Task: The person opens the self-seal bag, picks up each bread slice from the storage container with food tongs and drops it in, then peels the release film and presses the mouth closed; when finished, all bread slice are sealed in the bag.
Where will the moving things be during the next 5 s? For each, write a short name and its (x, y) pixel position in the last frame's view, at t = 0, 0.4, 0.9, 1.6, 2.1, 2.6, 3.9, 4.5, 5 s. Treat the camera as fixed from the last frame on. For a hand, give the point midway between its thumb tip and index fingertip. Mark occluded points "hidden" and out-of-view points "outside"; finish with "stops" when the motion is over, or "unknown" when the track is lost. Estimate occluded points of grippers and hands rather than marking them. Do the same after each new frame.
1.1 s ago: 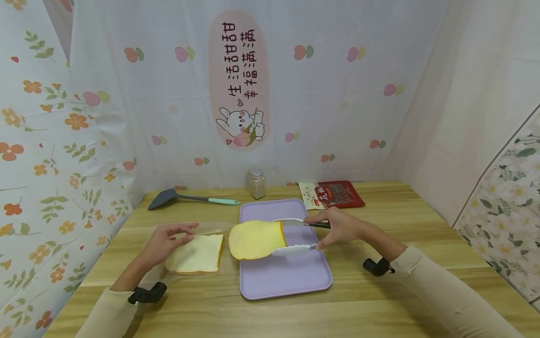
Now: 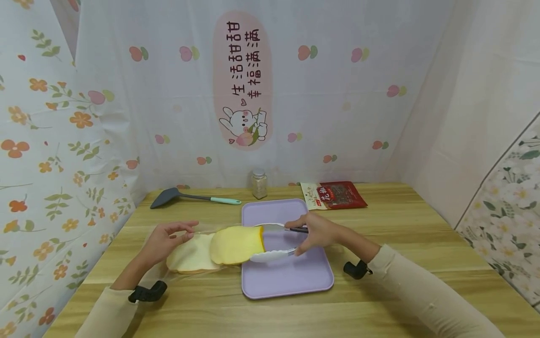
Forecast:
white-tipped metal tongs: (290, 240) (289, 242) (280, 243) (264, 246) (255, 246) (247, 248) (242, 248) (243, 249) (245, 258)
yellow bread slice: (236, 245) (235, 247) (225, 247) (210, 251) (203, 250) (196, 250) stops
right hand: (292, 242) (290, 244) (280, 244) (265, 248) (256, 246) (247, 248) (243, 248) (244, 251) (244, 264)

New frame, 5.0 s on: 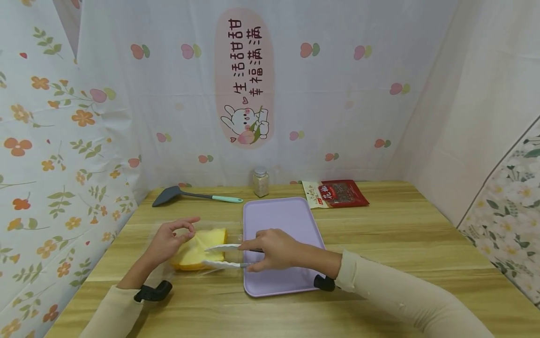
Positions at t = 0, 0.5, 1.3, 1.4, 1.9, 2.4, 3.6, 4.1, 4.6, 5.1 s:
white-tipped metal tongs: (247, 256) (256, 264) (272, 260) (275, 261) (307, 256) (334, 248) (363, 235) (369, 235) stops
left hand: (196, 236) (196, 238) (195, 237) (193, 236) (195, 236) (196, 237) (198, 238) (199, 238) (199, 234) (211, 222)
right hand: (246, 262) (250, 268) (268, 263) (272, 264) (302, 257) (331, 248) (361, 234) (367, 235) (364, 234) (319, 237)

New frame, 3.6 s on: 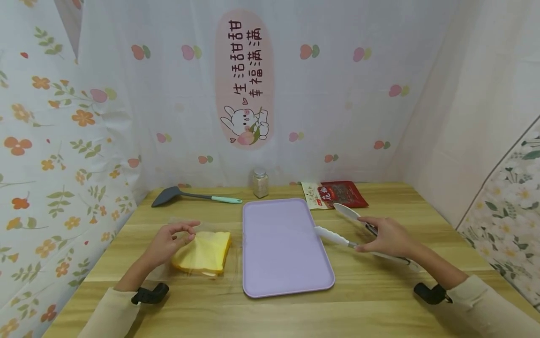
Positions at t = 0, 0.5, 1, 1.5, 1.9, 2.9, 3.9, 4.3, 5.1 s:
yellow bread slice: (202, 252) (202, 250) (204, 251) (204, 251) (204, 251) (204, 251) (211, 247) (223, 250) (253, 233)
pale yellow bread slice: (201, 262) (200, 261) (202, 261) (202, 261) (202, 261) (202, 261) (211, 257) (222, 245) (246, 219)
clear self-seal bag: (198, 254) (199, 254) (200, 254) (200, 254) (200, 254) (202, 254) (201, 257) (216, 257) (252, 236)
left hand: (197, 239) (198, 238) (198, 234) (210, 223) (222, 222) (235, 230) (223, 207) (220, 205) (221, 195)
right hand: (360, 235) (366, 236) (363, 235) (318, 237) (261, 269) (223, 303) (240, 259) (264, 249) (301, 208)

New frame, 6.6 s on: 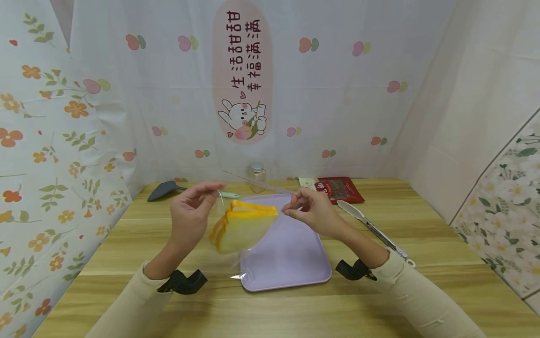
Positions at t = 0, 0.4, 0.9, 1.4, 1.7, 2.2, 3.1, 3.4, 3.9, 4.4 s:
yellow bread slice: (248, 231) (253, 221) (258, 229) (255, 228) (250, 234) (258, 238) (266, 243) (269, 247) stops
pale yellow bread slice: (239, 218) (246, 209) (247, 209) (245, 209) (241, 213) (249, 215) (261, 224) (261, 228) (259, 228) (263, 229)
clear self-seal bag: (246, 227) (249, 222) (256, 219) (253, 219) (250, 222) (256, 224) (265, 228) (266, 232) stops
left hand: (222, 189) (214, 187) (210, 184) (209, 185) (209, 181) (222, 172) (261, 171) (267, 172) (267, 174) (268, 177)
right hand: (291, 213) (298, 198) (301, 179) (299, 181) (299, 184) (309, 181) (282, 179) (266, 172) (265, 171) (267, 176)

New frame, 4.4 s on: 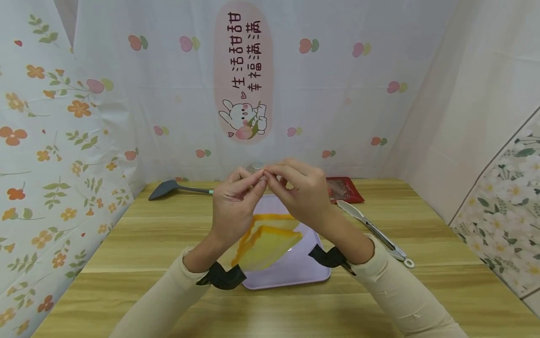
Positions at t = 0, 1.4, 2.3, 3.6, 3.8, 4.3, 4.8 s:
yellow bread slice: (269, 248) (269, 250) (269, 248) (264, 253) (264, 251) (255, 246) (245, 244)
pale yellow bread slice: (262, 227) (265, 227) (265, 226) (260, 230) (259, 227) (254, 226) (247, 227)
clear self-seal bag: (267, 232) (268, 232) (268, 230) (265, 231) (265, 229) (259, 224) (253, 222)
clear release film strip: hidden hidden hidden (271, 168) (278, 162) (318, 156) (352, 159)
left hand: (268, 176) (264, 178) (265, 178) (262, 178) (251, 174) (235, 174) (222, 176)
right hand: (266, 175) (268, 174) (265, 176) (287, 157) (299, 150) (342, 142) (393, 141)

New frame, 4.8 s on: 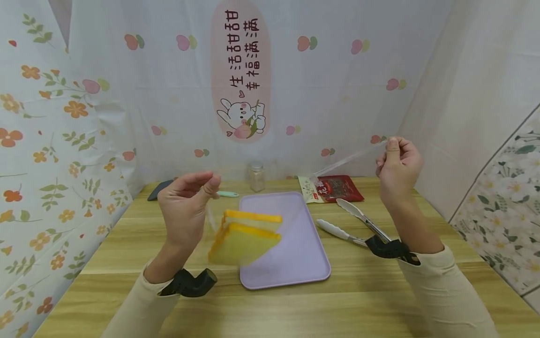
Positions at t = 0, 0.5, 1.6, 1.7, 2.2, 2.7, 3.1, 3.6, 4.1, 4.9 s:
yellow bread slice: (244, 245) (248, 244) (234, 250) (233, 251) (234, 250) (236, 250) (239, 249) (242, 249) (268, 250) (270, 241)
pale yellow bread slice: (246, 227) (250, 225) (239, 232) (239, 232) (240, 231) (243, 231) (244, 230) (246, 229) (265, 227) (265, 219)
clear self-seal bag: (251, 223) (254, 222) (245, 229) (244, 229) (245, 229) (247, 229) (249, 228) (250, 228) (264, 230) (263, 223)
clear release film strip: (351, 158) (385, 159) (358, 259) (353, 261) (353, 261) hidden hidden hidden hidden hidden
left hand: (220, 177) (220, 174) (219, 177) (219, 177) (220, 178) (224, 177) (225, 177) (218, 180) (216, 194) (210, 198)
right hand: (393, 140) (438, 139) (344, 225) (340, 229) (336, 227) (318, 216) (307, 211) (308, 203) (320, 190) (314, 179)

